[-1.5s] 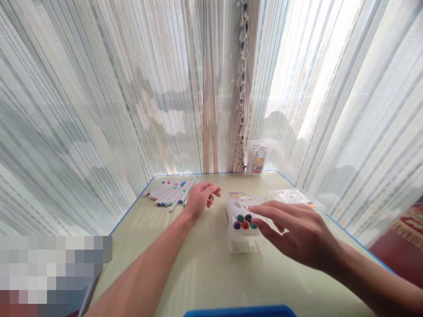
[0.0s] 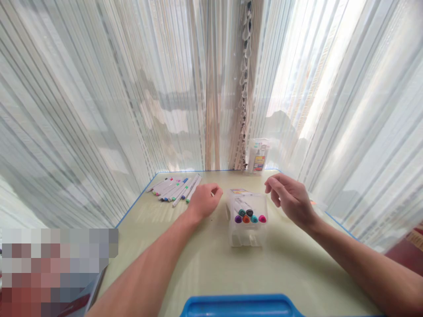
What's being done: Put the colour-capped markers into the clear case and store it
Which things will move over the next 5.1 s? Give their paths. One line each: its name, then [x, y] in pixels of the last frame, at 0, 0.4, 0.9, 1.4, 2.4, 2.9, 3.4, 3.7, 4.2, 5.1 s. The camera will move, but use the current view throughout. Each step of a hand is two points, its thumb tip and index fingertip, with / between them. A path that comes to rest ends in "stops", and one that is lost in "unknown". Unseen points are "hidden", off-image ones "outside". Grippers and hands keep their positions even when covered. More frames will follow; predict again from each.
white marker with green caps: [194, 188] [193, 187] [192, 186] [208, 180] [221, 168] [218, 174] [228, 177] [221, 173] [233, 170] [247, 175]
left hand: [220, 191]/[222, 198] [208, 188]/[210, 191] [197, 193]/[198, 193] [202, 186]/[207, 185] [211, 182]/[214, 177] [212, 182]/[214, 184] [220, 184]/[224, 181] [222, 180]/[222, 175] [231, 177]/[229, 175] [224, 175]/[224, 174]
right hand: [270, 179]/[268, 190] [262, 182]/[258, 188] [260, 185]/[258, 189] [259, 184]/[258, 190] [261, 185]/[258, 188] [258, 186]/[257, 189] [260, 183]/[256, 179] [264, 180]/[259, 173] [258, 164]/[254, 156] [262, 176]/[258, 177]

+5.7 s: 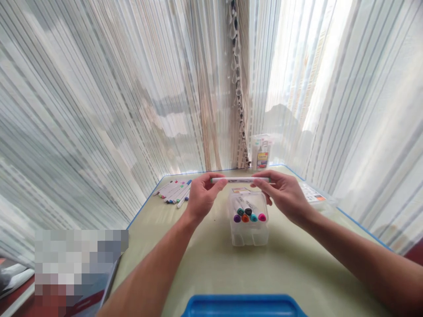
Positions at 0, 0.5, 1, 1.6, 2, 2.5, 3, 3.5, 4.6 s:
left hand: [229, 183]/[226, 181] [222, 180]/[225, 182] [216, 178]/[223, 179] [213, 179]/[218, 176] [213, 180]/[218, 178] [227, 186]/[223, 187] [223, 184]/[224, 187] [228, 186]/[226, 187] [227, 184]/[226, 185]
right hand: [255, 182]/[252, 182] [259, 178]/[252, 183] [257, 178]/[255, 182] [261, 174]/[254, 179] [261, 175]/[254, 179] [250, 185]/[251, 185] [255, 180]/[253, 185] [251, 184]/[250, 184] [253, 184]/[251, 183]

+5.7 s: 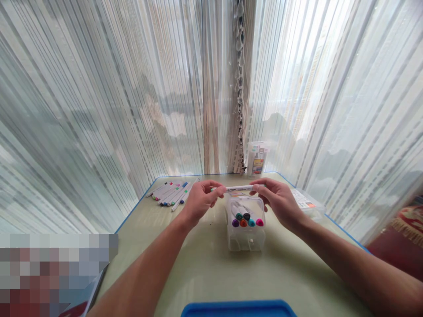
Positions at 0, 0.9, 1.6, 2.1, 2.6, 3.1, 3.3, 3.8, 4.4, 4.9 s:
white marker with green caps: [239, 188] [238, 185] [237, 186] [237, 185] [237, 182] stops
left hand: [227, 189]/[225, 190] [224, 188]/[224, 185] [223, 183]/[222, 187] [226, 187]/[224, 184] [220, 181]/[224, 181] [215, 180]/[221, 179] [215, 179]/[220, 179] [217, 181]/[217, 178] [222, 184]/[218, 180] [222, 184]/[218, 180]
right hand: [253, 185]/[251, 187] [253, 185]/[251, 184] [255, 183]/[251, 186] [252, 184]/[251, 183] [259, 179]/[253, 181] [263, 177]/[256, 179] [263, 177]/[255, 178] [253, 183]/[253, 176] stops

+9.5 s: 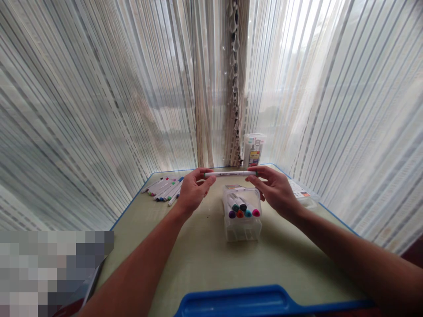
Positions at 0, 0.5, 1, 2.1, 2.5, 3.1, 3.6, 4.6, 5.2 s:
right hand: [247, 177]/[247, 172] [247, 177]/[247, 172] [247, 177]/[247, 172] [249, 177]/[247, 173] [247, 180]/[245, 176] [249, 178]/[247, 174] [248, 177]/[247, 177] [245, 181]/[246, 180] [251, 175]/[247, 177]

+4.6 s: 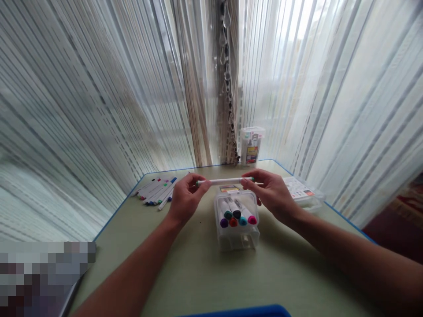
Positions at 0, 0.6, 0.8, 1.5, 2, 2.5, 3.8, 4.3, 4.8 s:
left hand: [212, 182]/[207, 183] [205, 179]/[206, 178] [201, 178]/[206, 176] [214, 184]/[209, 183] [207, 179]/[209, 178] [202, 177]/[208, 175] [216, 186]/[210, 183] [209, 178]/[209, 177] [203, 175]/[209, 174]
right hand: [241, 181]/[242, 180] [246, 174]/[243, 175] [249, 172]/[243, 174] [240, 183]/[244, 183] [247, 174]/[242, 175] [251, 170]/[243, 170] [242, 182]/[245, 180] [247, 174]/[245, 177] [252, 170]/[244, 173]

